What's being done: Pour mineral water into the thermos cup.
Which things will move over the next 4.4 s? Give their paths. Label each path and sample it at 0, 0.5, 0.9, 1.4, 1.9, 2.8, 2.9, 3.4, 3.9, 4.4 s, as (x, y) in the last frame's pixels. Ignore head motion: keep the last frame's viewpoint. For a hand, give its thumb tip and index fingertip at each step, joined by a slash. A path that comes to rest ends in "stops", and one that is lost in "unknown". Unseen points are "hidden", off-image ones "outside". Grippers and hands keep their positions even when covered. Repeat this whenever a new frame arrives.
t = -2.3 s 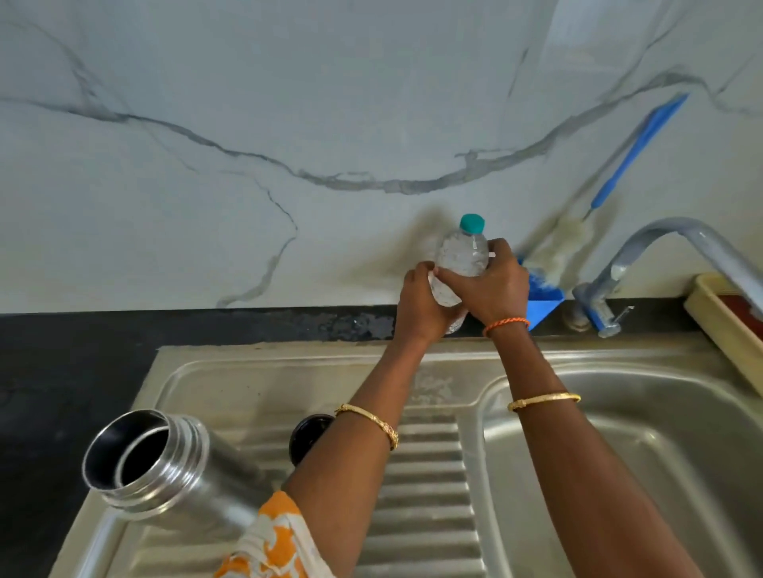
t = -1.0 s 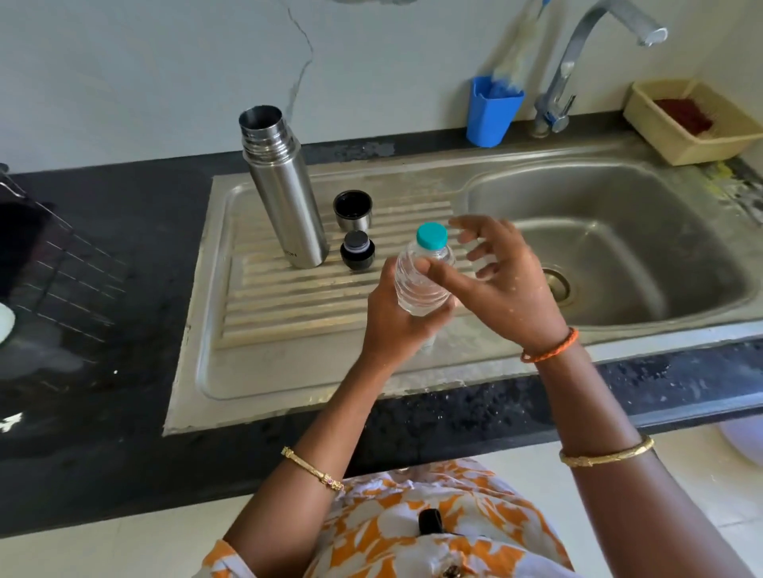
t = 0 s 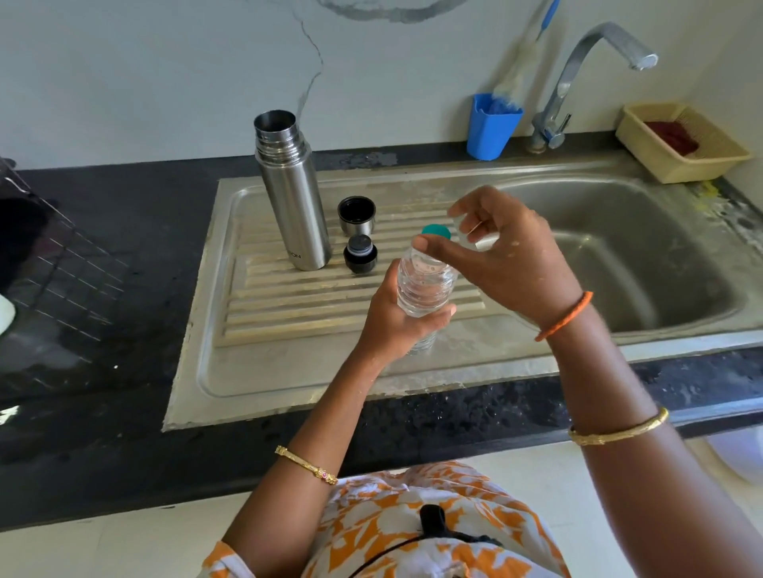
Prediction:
clear plastic water bottle: (426, 292) (425, 291) (425, 291) (423, 286) (426, 288) (413, 243) (405, 212) (363, 140) (373, 139) (381, 125)
teal bottle cap: (436, 234) (435, 231) (458, 205) (474, 329) stops
left hand: (454, 309)/(426, 268) (455, 307)/(428, 264) (451, 311)/(426, 274) (453, 303)/(425, 275) (456, 312)/(427, 273) (299, 221)/(270, 193) (303, 200)/(248, 171) (315, 169)/(278, 142) stops
right hand: (417, 241)/(449, 212) (418, 241)/(447, 197) (453, 221)/(448, 193) (473, 339)/(481, 330) (479, 312)/(491, 285) (379, 253)/(409, 213) (367, 218)/(399, 177) (337, 165)/(347, 106) (350, 164)/(352, 97) (354, 154)/(348, 82)

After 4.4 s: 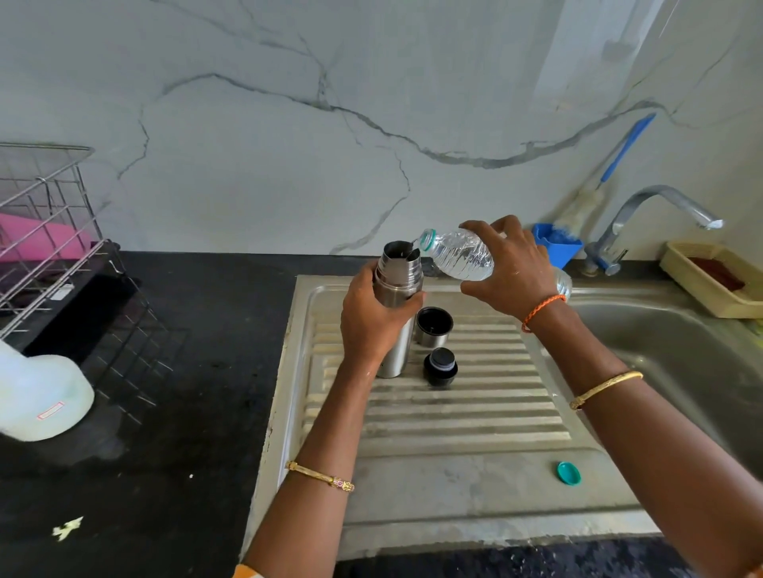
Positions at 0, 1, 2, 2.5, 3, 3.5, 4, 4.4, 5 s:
clear plastic water bottle: (491, 262) (495, 258) (500, 257) (501, 255) (503, 253) stops
right hand: (462, 284)/(464, 225) (464, 274)/(460, 216) (467, 273)/(461, 214) (469, 272)/(460, 215) (470, 270)/(460, 212) stops

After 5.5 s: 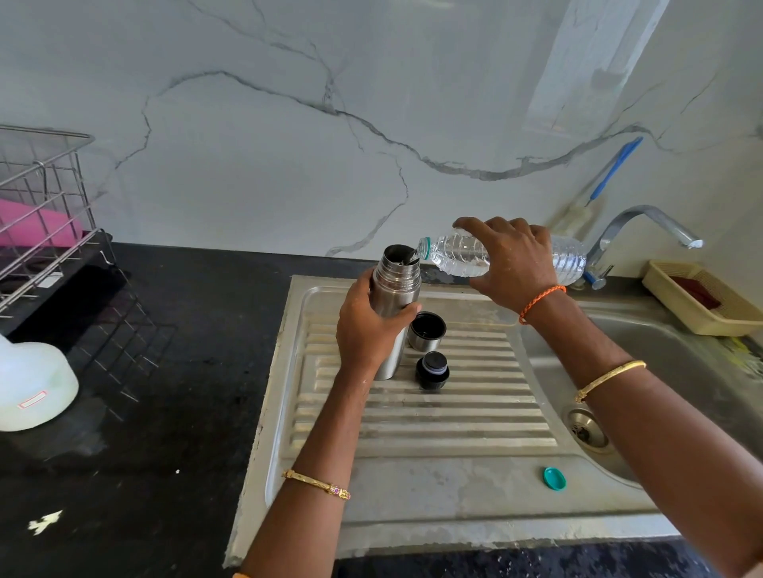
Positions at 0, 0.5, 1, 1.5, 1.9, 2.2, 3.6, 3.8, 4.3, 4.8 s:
right hand: (467, 271)/(460, 216) (466, 269)/(459, 214) (468, 270)/(459, 214) (470, 267)/(461, 214) (471, 266)/(462, 213) (470, 266)/(461, 212) (471, 262)/(459, 210) (474, 263)/(459, 212) (483, 258)/(460, 211) (483, 256)/(459, 209)

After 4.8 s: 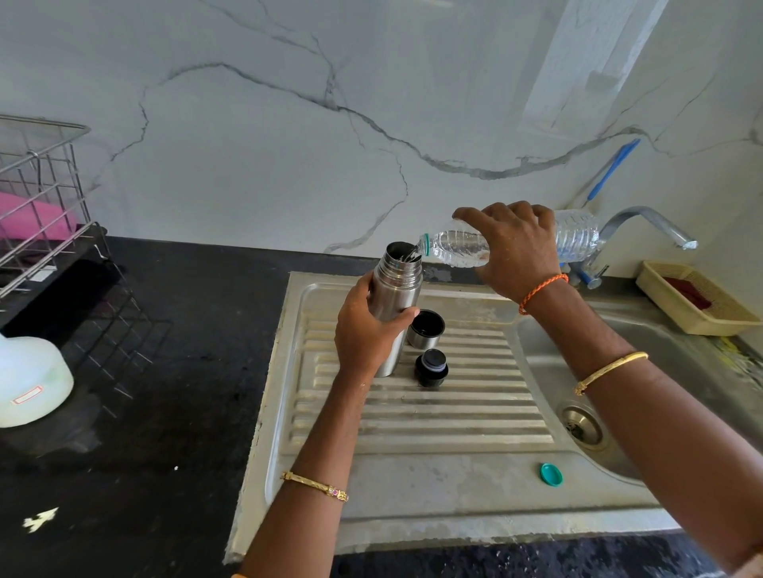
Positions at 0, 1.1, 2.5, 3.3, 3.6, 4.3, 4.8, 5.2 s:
clear plastic water bottle: (509, 241) (511, 239) (506, 208) (484, 170) (464, 166) (445, 161) (523, 228) (540, 336)
left hand: (416, 309)/(383, 274) (416, 309)/(382, 277) (416, 311)/(382, 280) (416, 312)/(382, 283) (417, 312)/(382, 284) (418, 311)/(383, 284) (417, 321)/(345, 261) (519, 381)/(492, 337)
right hand: (485, 255)/(461, 207) (486, 253)/(460, 208) (493, 228)/(452, 203) (453, 204)/(436, 215) (444, 216)/(434, 217) (453, 216)/(422, 200) (491, 235)/(483, 182) (526, 333)/(535, 300)

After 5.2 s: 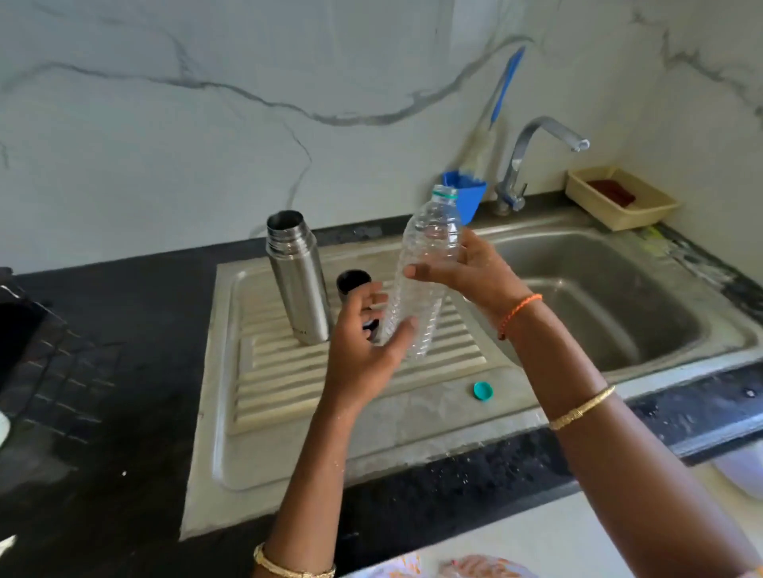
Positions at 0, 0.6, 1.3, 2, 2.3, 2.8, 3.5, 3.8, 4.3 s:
clear plastic water bottle: (424, 274) (427, 357) (454, 381) (456, 355) (448, 355) (452, 348) (452, 340) (456, 332) (464, 315)
teal bottle cap: (482, 390) (482, 390) (485, 367) (496, 301) (493, 317) (494, 310) (495, 296) (489, 286) (484, 257)
left hand: (413, 320)/(385, 286) (455, 372)/(412, 338) (484, 362)/(442, 346) (489, 368)/(457, 324) (471, 376)/(443, 327) (485, 371)/(449, 327) (478, 358)/(460, 317) (492, 348)/(459, 310) (485, 327)/(476, 291)
right hand: (405, 274)/(419, 241) (487, 389)/(482, 369) (485, 371)/(485, 364) (502, 311)/(494, 293) (498, 324)/(486, 307) (497, 315)/(486, 302) (500, 301)/(486, 290) (491, 291)/(482, 280) (465, 314)/(461, 296)

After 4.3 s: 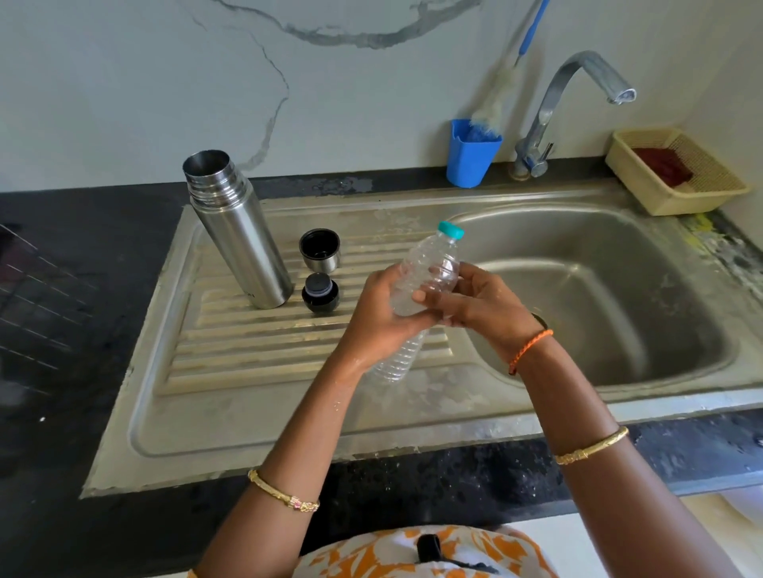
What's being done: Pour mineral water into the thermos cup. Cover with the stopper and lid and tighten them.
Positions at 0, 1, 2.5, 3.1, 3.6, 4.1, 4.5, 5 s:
clear plastic water bottle: (417, 298) (405, 132) stops
teal bottle cap: (451, 230) (407, 76) (411, 71) stops
stainless steel thermos: (240, 234) (240, 234) (240, 234) (240, 234) (240, 223) (245, 228) (295, 271) (324, 299)
black thermos stopper: (320, 292) (320, 292) (320, 292) (320, 292) (328, 284) (369, 279) (368, 232) (306, 216)
left hand: (442, 316)/(437, 271) (394, 170)/(386, 163) (331, 358)/(333, 347) (274, 310)/(213, 278) (271, 242)/(203, 204) (273, 233)/(235, 211) (323, 286)/(284, 251) (354, 313)/(318, 273)
right hand: (414, 299)/(421, 274) (388, 131)/(420, 108) (392, 326)/(398, 341) (308, 316)/(346, 272) (312, 299)/(337, 273) (346, 277)/(377, 267) (350, 247)/(377, 214) (298, 253)/(310, 172)

